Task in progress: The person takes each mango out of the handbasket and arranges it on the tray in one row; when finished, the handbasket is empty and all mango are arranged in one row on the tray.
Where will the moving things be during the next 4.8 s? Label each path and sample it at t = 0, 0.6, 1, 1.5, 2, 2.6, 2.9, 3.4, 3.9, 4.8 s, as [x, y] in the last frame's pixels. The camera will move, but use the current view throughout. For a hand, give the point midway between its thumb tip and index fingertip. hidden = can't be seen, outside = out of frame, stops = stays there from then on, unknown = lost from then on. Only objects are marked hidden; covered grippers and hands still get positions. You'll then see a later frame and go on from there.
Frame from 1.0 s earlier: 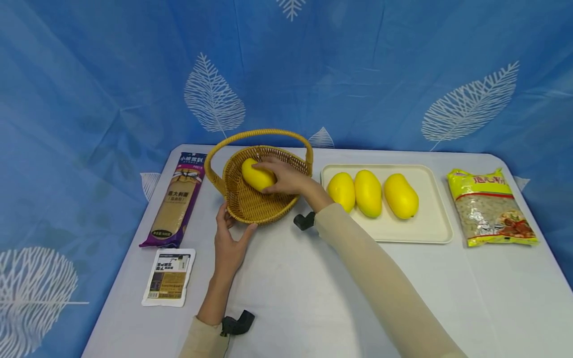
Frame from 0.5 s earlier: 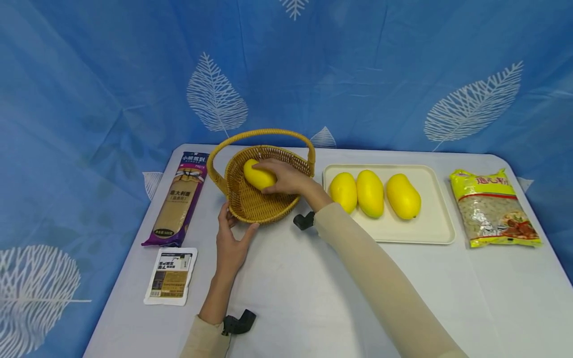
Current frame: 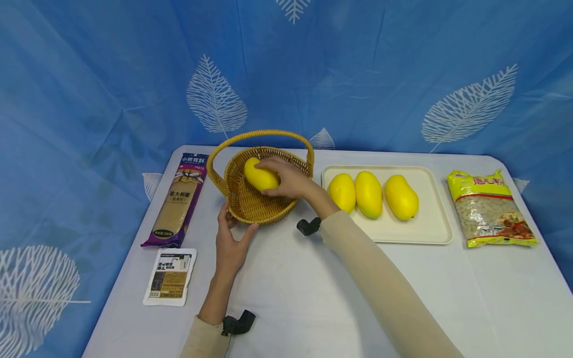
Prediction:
yellow mango: [261, 175] [265, 176] [268, 178] [277, 181] [300, 183] [344, 174] [367, 168] [416, 170] [434, 182] [433, 194]
right hand: [259, 180] [264, 182] [268, 184] [278, 189] [303, 194] [350, 186] [374, 180] [420, 179] [438, 187] [438, 194]

